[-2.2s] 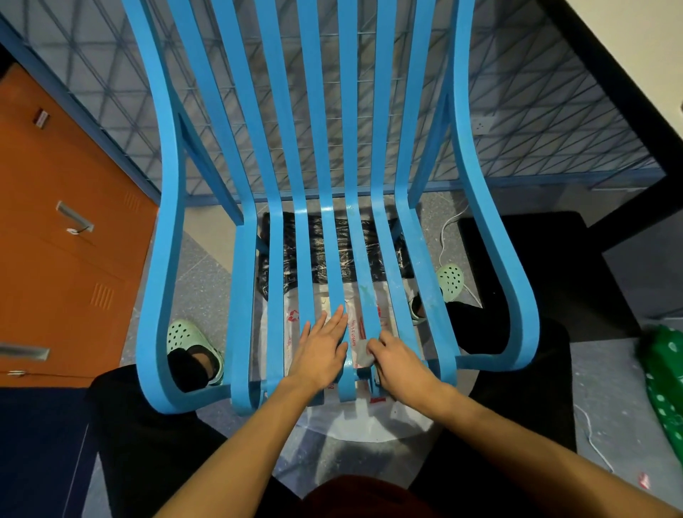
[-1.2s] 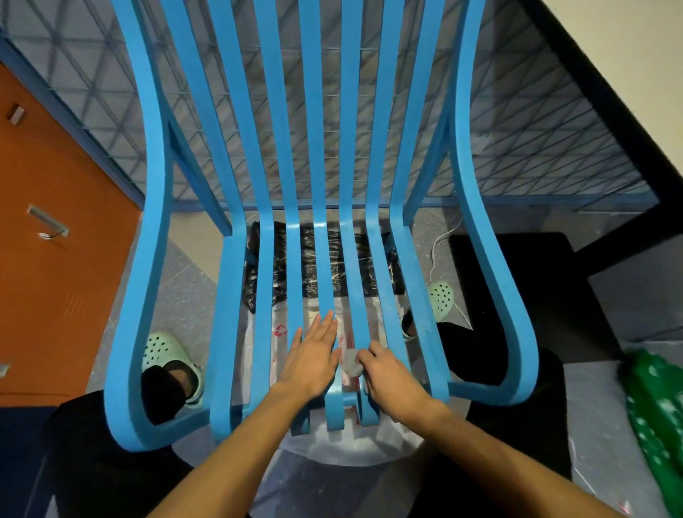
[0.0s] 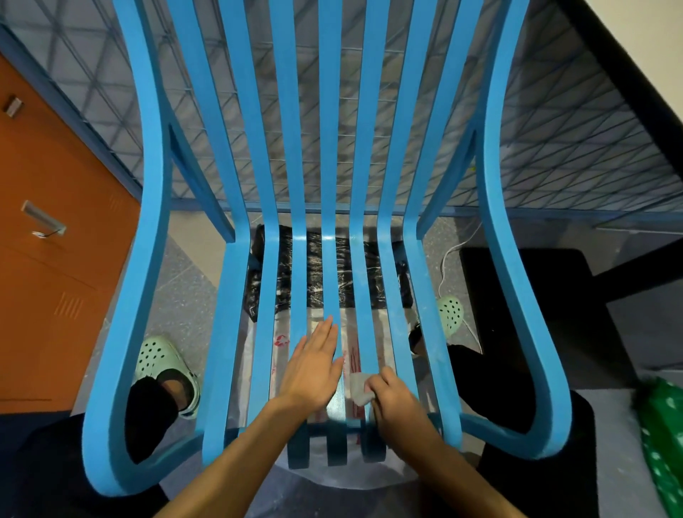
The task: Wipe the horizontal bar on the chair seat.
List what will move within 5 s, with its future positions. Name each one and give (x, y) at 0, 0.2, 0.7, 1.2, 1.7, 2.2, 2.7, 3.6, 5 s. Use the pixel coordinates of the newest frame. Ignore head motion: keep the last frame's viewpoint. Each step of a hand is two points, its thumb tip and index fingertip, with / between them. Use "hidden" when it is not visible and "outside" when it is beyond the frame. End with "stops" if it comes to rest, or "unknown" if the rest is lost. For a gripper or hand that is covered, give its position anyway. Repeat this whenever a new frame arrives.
small grey cloth: (361, 389) (359, 357) (351, 254) (353, 333) (359, 331) (352, 251) (356, 319) (354, 298) (346, 242)
left hand: (343, 351)/(334, 315) (340, 315)/(333, 285) (337, 295)/(334, 274) (335, 289)/(332, 269) (336, 291)/(333, 270) (336, 290)/(333, 272) (335, 288)/(335, 268) (335, 283)/(334, 259) (333, 272)/(333, 250)
right hand: (365, 393)/(361, 379) (370, 364)/(361, 357) (359, 255)/(355, 257) (364, 341)/(350, 339) (370, 335)/(355, 337) (362, 252)/(356, 250) (371, 323)/(362, 320) (373, 302)/(361, 301) (358, 238)/(349, 235)

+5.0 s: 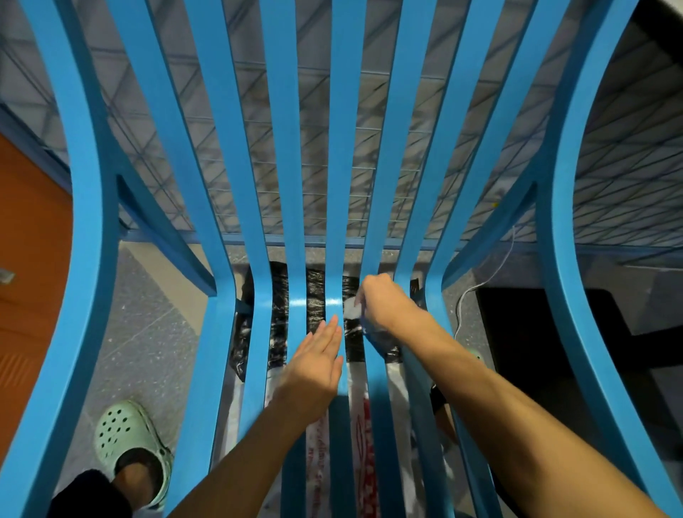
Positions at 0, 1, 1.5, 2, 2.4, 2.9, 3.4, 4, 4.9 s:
small grey cloth: (355, 307) (356, 299) (358, 364) outside outside outside outside outside outside
left hand: (341, 357)/(339, 319) (337, 352)/(340, 320) (340, 354)/(337, 325) (385, 492)/(397, 464) outside/(395, 508) outside outside outside outside/(390, 467)
right hand: (371, 302)/(359, 297) (381, 305)/(367, 298) (368, 372)/(365, 374) (404, 501)/(387, 481) (455, 512)/(436, 496) outside outside outside outside

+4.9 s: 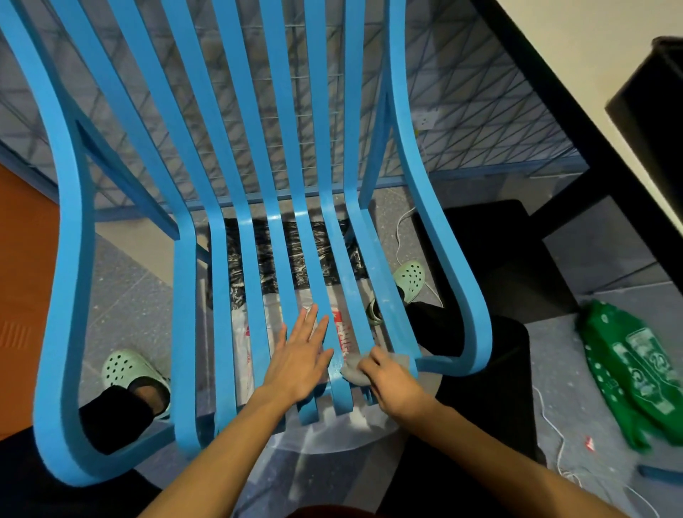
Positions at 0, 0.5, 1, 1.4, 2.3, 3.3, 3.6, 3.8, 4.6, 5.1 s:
small grey cloth: (356, 370) (341, 310) (341, 295) (342, 326) (346, 312) (315, 257) (350, 321) (347, 312) (328, 245) (326, 233)
left hand: (331, 345)/(324, 311) (322, 336)/(323, 306) (326, 324)/(324, 298) (324, 320)/(324, 296) (324, 315)/(318, 286) (308, 276)/(305, 256) (311, 285)/(312, 265) (319, 278)/(312, 255) (317, 266)/(306, 251) (315, 263)/(311, 248)
right hand: (370, 377)/(359, 367) (359, 317)/(344, 306) (354, 303)/(346, 295) (358, 330)/(345, 318) (358, 322)/(348, 308) (328, 259)/(318, 254) (360, 321)/(354, 316) (353, 313)/(350, 312) (336, 251)/(330, 243) (340, 239)/(328, 229)

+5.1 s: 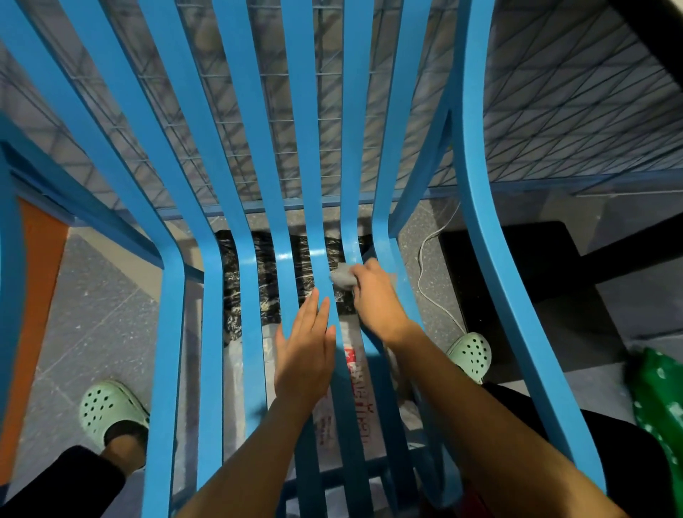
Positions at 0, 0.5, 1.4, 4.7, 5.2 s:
small grey cloth: (346, 278) (345, 244) (338, 239) hidden (339, 411)
left hand: (332, 326)/(327, 300) (329, 323)/(324, 298) (328, 326)/(322, 302) (344, 380)/(327, 344) (312, 382)/(301, 352)
right hand: (363, 287)/(349, 273) (374, 241)/(353, 237) (372, 244)/(352, 233) unknown

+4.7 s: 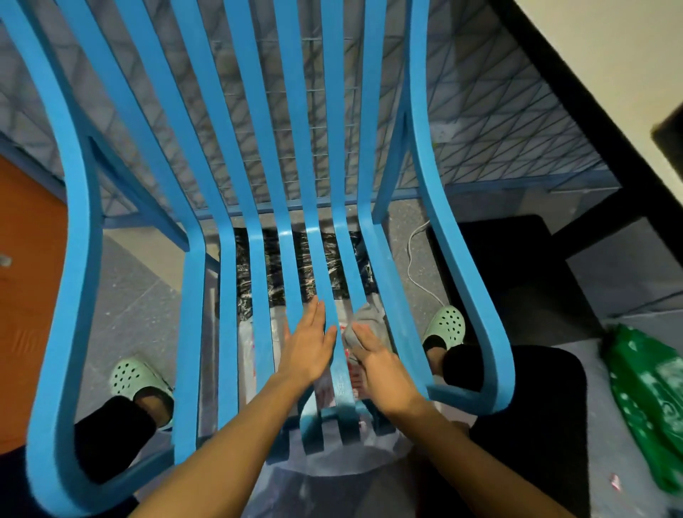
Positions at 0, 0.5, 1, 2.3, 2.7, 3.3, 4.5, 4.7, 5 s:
small grey cloth: hidden (328, 342) (318, 295) (408, 379) (396, 338) (381, 286) (373, 281) (364, 245) (373, 226)
left hand: (334, 324)/(320, 299) (307, 321)/(298, 303) (298, 309)/(298, 296) (353, 338)/(351, 324) (362, 343)/(359, 320) (357, 303)/(351, 282) (353, 266)/(346, 245) (348, 263)/(343, 242) (348, 261)/(344, 243)

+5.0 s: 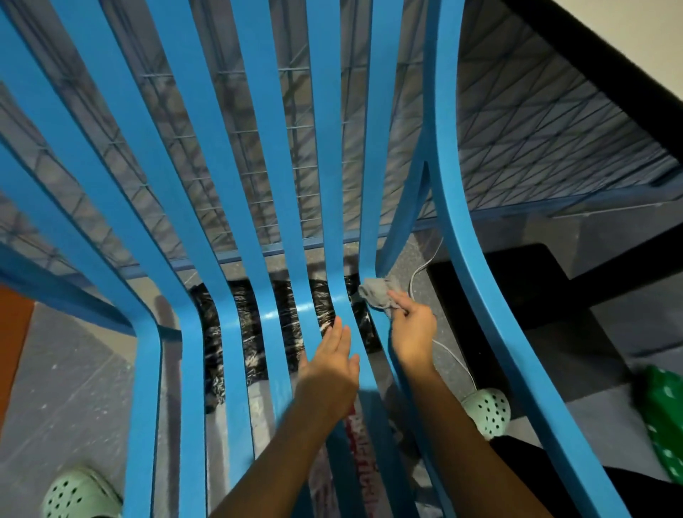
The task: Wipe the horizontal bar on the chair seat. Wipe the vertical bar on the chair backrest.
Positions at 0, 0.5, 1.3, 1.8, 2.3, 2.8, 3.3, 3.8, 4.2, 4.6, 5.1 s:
small grey cloth: (380, 294) (380, 276) (393, 278) (371, 274) (363, 286) (362, 160) (378, 79) (381, 4) (316, 88) (312, 3) (334, 248)
left hand: (355, 350)/(346, 320) (358, 353)/(348, 322) (359, 355)/(348, 321) (359, 355)/(348, 321) (353, 341)/(347, 320) (308, 198)/(312, 153) (324, 135)/(309, 82) (319, 113)/(317, 81) (258, 115)/(265, 70) (262, 134)/(259, 82) (267, 181)/(271, 142)
right hand: (397, 310)/(389, 289) (398, 290)/(390, 271) (403, 290)/(397, 281) (370, 281)/(366, 274) (368, 281)/(368, 280) (366, 152)/(365, 145) (386, 73)/(379, 55) outside (316, 94)/(311, 85) (316, 12)/(310, 0) (340, 256)/(333, 254)

